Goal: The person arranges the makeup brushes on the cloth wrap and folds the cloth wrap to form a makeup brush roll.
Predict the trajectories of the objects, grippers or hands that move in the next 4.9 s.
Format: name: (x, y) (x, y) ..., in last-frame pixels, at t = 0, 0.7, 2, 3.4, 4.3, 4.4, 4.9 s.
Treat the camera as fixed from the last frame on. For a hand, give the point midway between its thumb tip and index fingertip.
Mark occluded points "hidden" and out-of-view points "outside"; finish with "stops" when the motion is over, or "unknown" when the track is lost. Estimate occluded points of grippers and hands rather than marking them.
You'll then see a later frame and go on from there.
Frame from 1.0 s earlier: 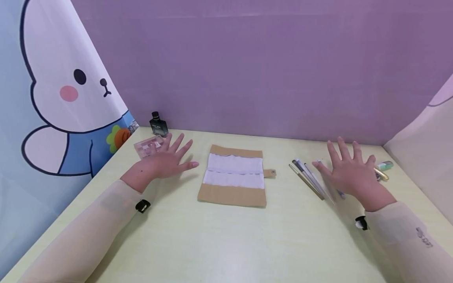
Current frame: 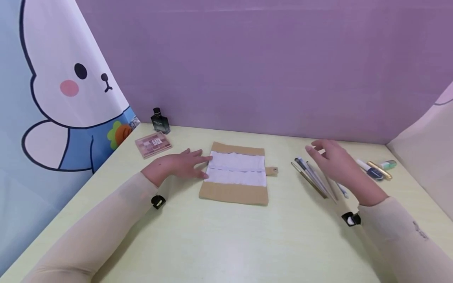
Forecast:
gold-handled makeup brush: (309, 181) (309, 181) (309, 181) (308, 180) (277, 165) (271, 162) (244, 149)
right hand: (308, 145) (300, 147) (297, 168) (294, 168) (272, 151) (267, 148) (248, 135)

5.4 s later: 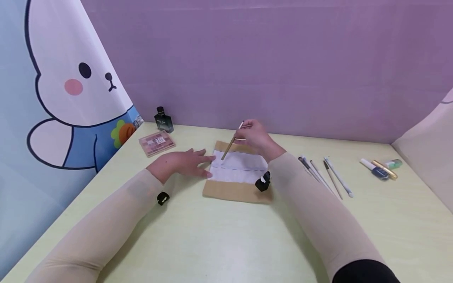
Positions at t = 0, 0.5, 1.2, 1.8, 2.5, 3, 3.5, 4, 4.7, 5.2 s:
gold-handled makeup brush: (232, 141) (225, 145) (221, 152) (218, 156) (217, 159) (216, 164) (215, 166) stops
right hand: (236, 132) (229, 135) (225, 138) (220, 143) (218, 145) (216, 151) (216, 158) (216, 157) (231, 143) (267, 136)

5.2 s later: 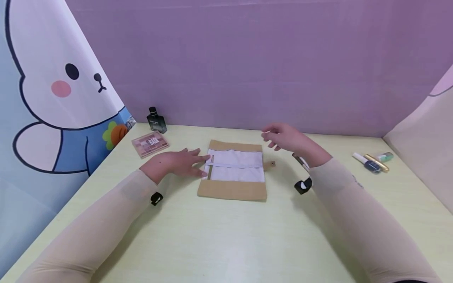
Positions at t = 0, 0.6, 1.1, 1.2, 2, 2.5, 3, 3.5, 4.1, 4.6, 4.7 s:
pale makeup brush with dark metal tip: (306, 168) (306, 168) (306, 168) (306, 168) (310, 175) (310, 174) (310, 172) (300, 169) (282, 163) (262, 154) (259, 153)
right hand: (261, 133) (291, 140) (297, 153) (297, 154) (297, 161) (295, 163) (297, 163) (291, 155) (276, 147) (260, 138) (257, 137)

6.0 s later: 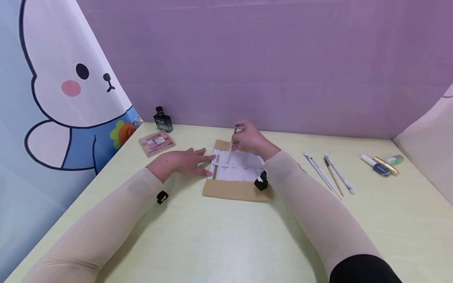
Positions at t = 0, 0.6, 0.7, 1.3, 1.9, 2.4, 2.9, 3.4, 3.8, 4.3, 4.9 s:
pale makeup brush with dark metal tip: (231, 146) (227, 156) (226, 159) (225, 163) stops
right hand: (232, 132) (226, 143) (226, 147) (223, 153) (225, 152) (236, 142) (262, 135) (289, 138) (302, 147) (305, 154) (303, 162)

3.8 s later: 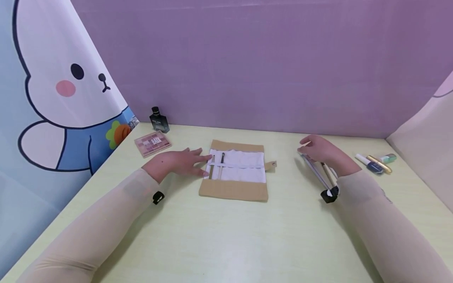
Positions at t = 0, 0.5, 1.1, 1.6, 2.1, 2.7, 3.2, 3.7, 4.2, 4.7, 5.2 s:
white makeup brush with pale blue tip: (314, 171) (314, 171) (313, 173) (312, 172) (312, 172) (302, 168) (274, 157) (251, 144) (239, 138) (239, 145) (233, 157)
right hand: (298, 146) (301, 154) (299, 161) (297, 161) (296, 160) (288, 152) (269, 142) (253, 131) (244, 126) (240, 134) (233, 145)

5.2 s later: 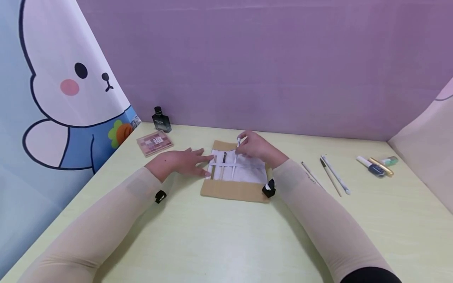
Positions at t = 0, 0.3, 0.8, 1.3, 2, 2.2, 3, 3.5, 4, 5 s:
white makeup brush with pale blue tip: (236, 158) (235, 161) (234, 166) stops
thin white makeup brush with small tip: (316, 180) (316, 180) (316, 180) (316, 180) (316, 180) (316, 180) (316, 180) (320, 182) (317, 181) (270, 161)
right hand: (235, 145) (233, 151) (232, 157) (234, 154) (254, 148) (266, 147) (303, 157) (306, 169) (300, 164) (267, 144)

